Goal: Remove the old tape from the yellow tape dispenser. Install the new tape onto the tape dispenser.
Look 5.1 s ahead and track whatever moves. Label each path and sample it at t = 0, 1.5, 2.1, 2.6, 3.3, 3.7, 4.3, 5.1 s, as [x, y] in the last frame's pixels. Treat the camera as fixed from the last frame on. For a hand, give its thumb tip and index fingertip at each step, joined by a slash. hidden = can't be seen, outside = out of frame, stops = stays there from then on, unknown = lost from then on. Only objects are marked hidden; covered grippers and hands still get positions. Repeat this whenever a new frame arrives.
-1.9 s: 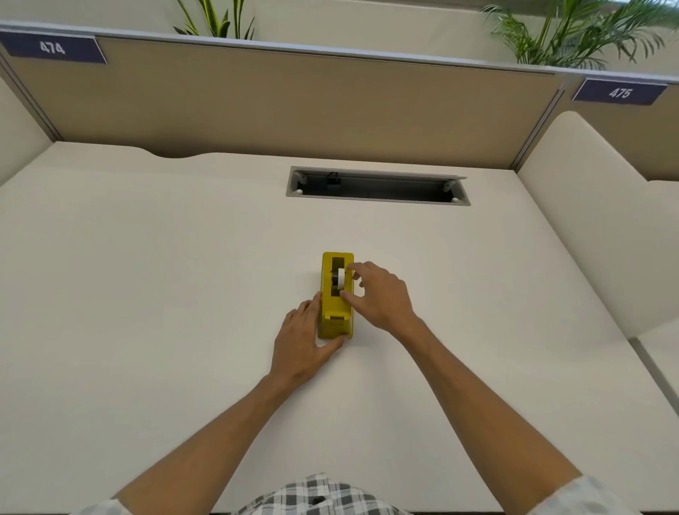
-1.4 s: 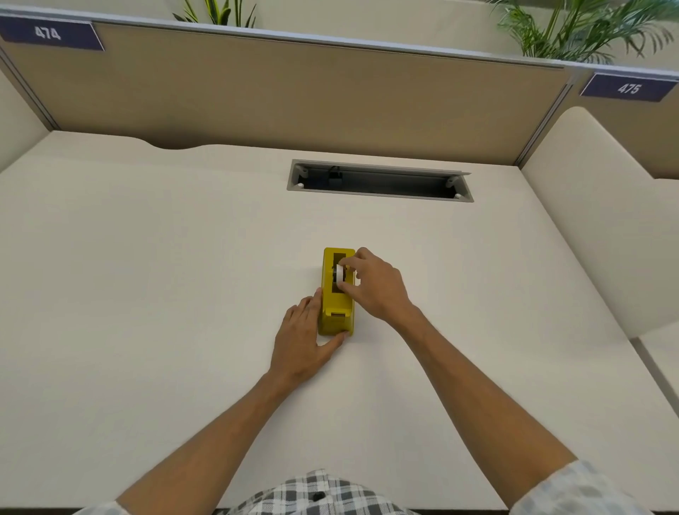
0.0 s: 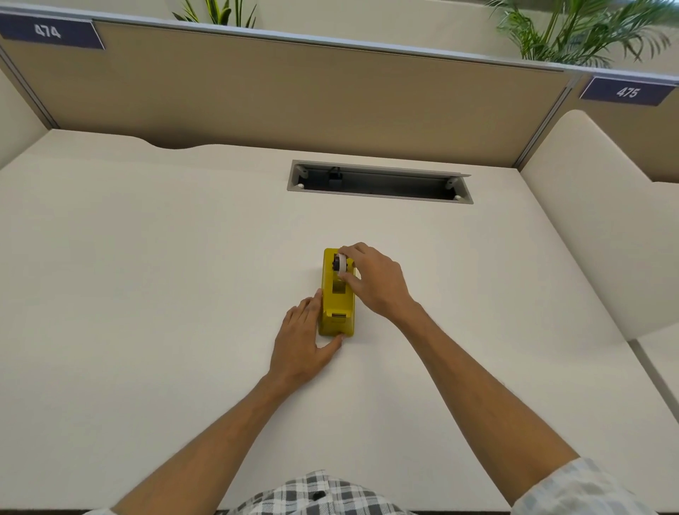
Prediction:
small white used tape roll: [343, 262] [375, 289] [376, 301] [374, 308] [376, 313] [379, 318] stops
black tape spindle: [336, 262] [337, 289] [338, 290] [338, 291] [340, 293] [345, 295] [346, 303] [347, 302]
left hand: [343, 333]/[322, 290] [331, 296]/[333, 276] [332, 296]/[333, 275] [333, 299]/[334, 276] [337, 304]/[336, 275] [336, 299]/[343, 281] [339, 312]/[342, 290] [341, 310]/[344, 289]
right hand: [341, 271]/[341, 250] [366, 299]/[376, 278] [369, 311]/[383, 272] [368, 313]/[377, 279] [349, 292]/[345, 282] [350, 305]/[354, 279] [393, 316]/[396, 288] [397, 280]/[394, 272]

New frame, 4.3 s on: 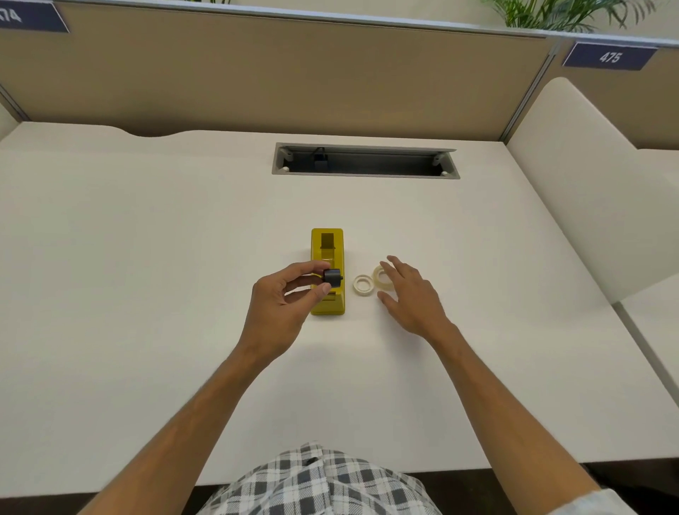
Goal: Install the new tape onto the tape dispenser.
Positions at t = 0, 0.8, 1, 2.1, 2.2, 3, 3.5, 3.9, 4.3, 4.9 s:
black tape spindle: [332, 277] [333, 276] [336, 274] [341, 265] [343, 266] [341, 262] [338, 263] [337, 266] [333, 270] [332, 249]
full clear tape roll: [383, 277] [383, 261] [381, 259] [355, 262] [353, 265] [347, 262] [343, 262] [342, 267] [336, 269] [334, 247]
left hand: [326, 287]/[328, 265] [328, 285]/[330, 264] [331, 282]/[333, 262] [334, 276]/[337, 250] [336, 275]/[338, 250] [334, 274]/[337, 254] [350, 284]/[335, 235] [347, 288]/[338, 245] [345, 292]/[331, 251] [308, 302]/[288, 274]
right hand: [383, 292]/[385, 264] [384, 254]/[380, 247] [384, 249]/[379, 243] [351, 274]/[353, 251] [350, 277]/[352, 252] [331, 271]/[358, 261] [334, 262]/[349, 264] [336, 269]/[351, 269] [334, 264]/[341, 270] [334, 241]/[342, 254]

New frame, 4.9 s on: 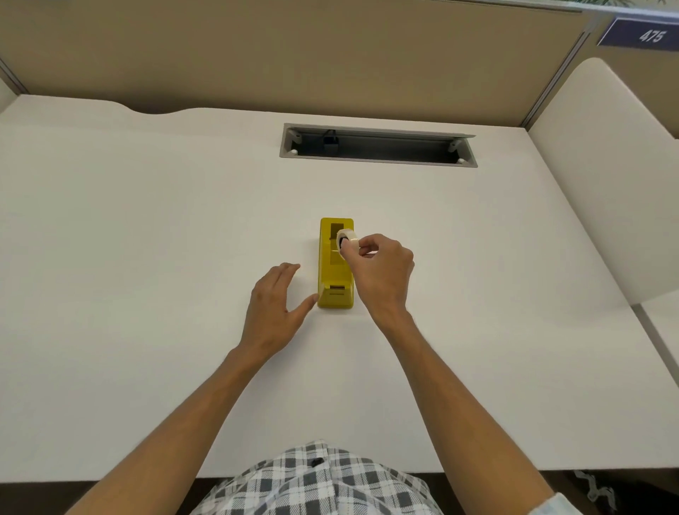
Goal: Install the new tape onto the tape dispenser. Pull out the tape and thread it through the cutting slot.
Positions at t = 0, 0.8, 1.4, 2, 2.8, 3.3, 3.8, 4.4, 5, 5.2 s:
left hand: [316, 295]/[296, 265] [300, 295]/[283, 264] [300, 294]/[283, 263] [299, 294]/[282, 264] [297, 289]/[283, 263] [300, 268]/[293, 254] [339, 247]/[335, 227] [341, 247]/[339, 228] [341, 253]/[341, 231] [343, 251]/[337, 223]
right hand: [345, 234]/[353, 247] [334, 239]/[345, 253] [334, 236]/[346, 252] [331, 244]/[337, 235] [337, 261]/[340, 247] [336, 265]/[340, 246] [347, 266]/[342, 247] [347, 261]/[342, 238] stops

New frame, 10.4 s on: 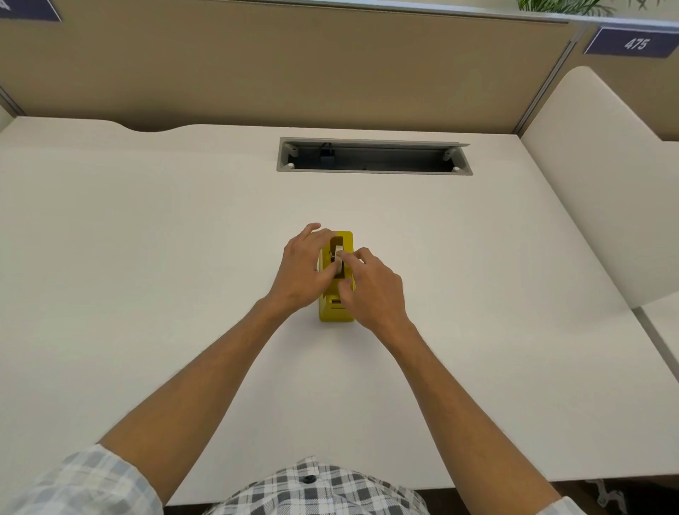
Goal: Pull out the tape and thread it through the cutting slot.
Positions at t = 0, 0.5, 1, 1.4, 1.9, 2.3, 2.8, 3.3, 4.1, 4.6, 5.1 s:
right hand: [346, 274]/[340, 251] [346, 273]/[341, 250] [347, 272]/[341, 250] [347, 274]/[342, 251] [347, 273]/[341, 250] [346, 273]/[341, 250] [346, 272]/[341, 247] [345, 262]/[341, 248] [344, 255]/[341, 258] stops

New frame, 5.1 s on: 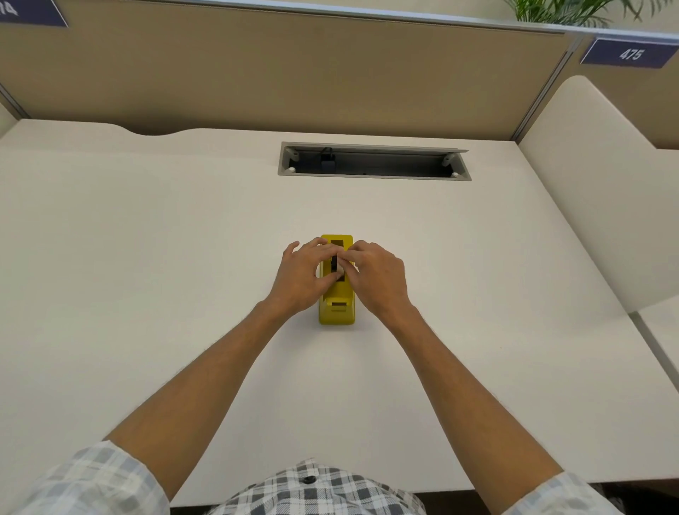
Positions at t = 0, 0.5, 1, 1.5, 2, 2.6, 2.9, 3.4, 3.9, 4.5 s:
left hand: [340, 269]/[343, 248] [341, 267]/[344, 246] [341, 267]/[342, 246] [341, 266]/[341, 245] [342, 267]/[341, 245] [341, 267]/[340, 246] [339, 268]/[343, 247] [341, 267]/[341, 246] [339, 269]/[343, 249] [325, 274]/[342, 250]

